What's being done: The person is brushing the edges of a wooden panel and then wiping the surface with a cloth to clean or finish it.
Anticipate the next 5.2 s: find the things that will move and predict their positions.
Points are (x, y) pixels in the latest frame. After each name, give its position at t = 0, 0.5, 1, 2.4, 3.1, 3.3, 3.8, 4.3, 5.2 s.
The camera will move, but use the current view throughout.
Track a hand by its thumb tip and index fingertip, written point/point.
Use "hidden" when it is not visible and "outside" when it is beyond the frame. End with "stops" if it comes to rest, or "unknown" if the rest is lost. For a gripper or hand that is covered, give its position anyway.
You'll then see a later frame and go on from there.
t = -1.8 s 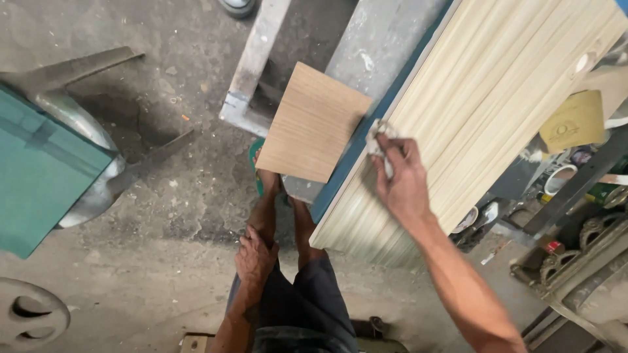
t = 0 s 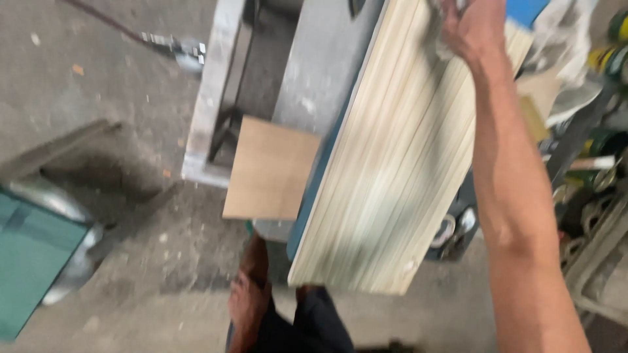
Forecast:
stained white cloth: hidden (367, 196) (318, 322) (451, 16) (440, 92) outside (395, 158) outside (402, 78)

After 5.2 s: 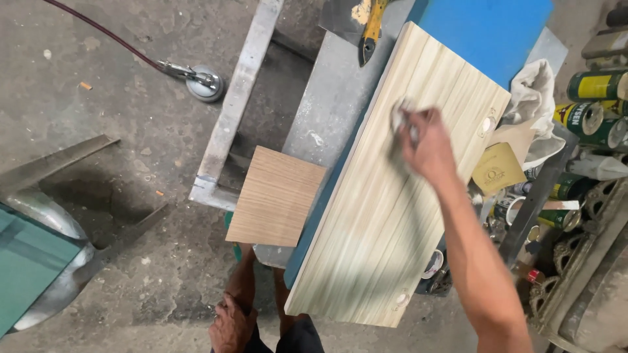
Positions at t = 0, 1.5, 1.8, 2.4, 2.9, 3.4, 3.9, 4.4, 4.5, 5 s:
stained white cloth: (403, 121) (442, 171) (368, 275) (179, 268) (178, 211) (131, 197) (169, 232) (271, 154) (274, 138) (279, 305)
left hand: (257, 310)/(224, 295) (245, 306)/(222, 299) (172, 301)/(165, 292) (153, 230)/(176, 215) (197, 171)/(154, 163) (189, 138)/(206, 145) (239, 264)/(238, 252) (330, 174)/(331, 182) (333, 162)/(327, 169) outside
right hand: (402, 128)/(402, 116) (455, 160)/(449, 149) (380, 267)/(371, 245) (207, 271)/(198, 244) (157, 230)/(195, 202) (154, 264)/(148, 244) (179, 233)/(255, 251) (265, 150)/(275, 159) (275, 131)/(284, 143) (272, 298)/(280, 318)

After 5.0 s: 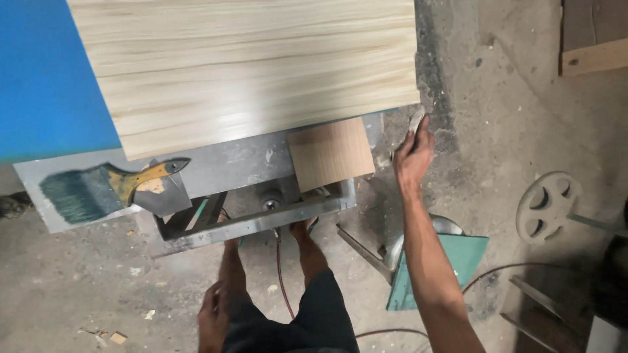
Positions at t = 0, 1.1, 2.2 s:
stained white cloth: (415, 124) (256, 160) (181, 159)
left hand: (223, 294)/(223, 281) (182, 347)/(180, 339) outside
right hand: (410, 134)/(426, 117) (271, 167)/(264, 145) (191, 179)/(182, 155)

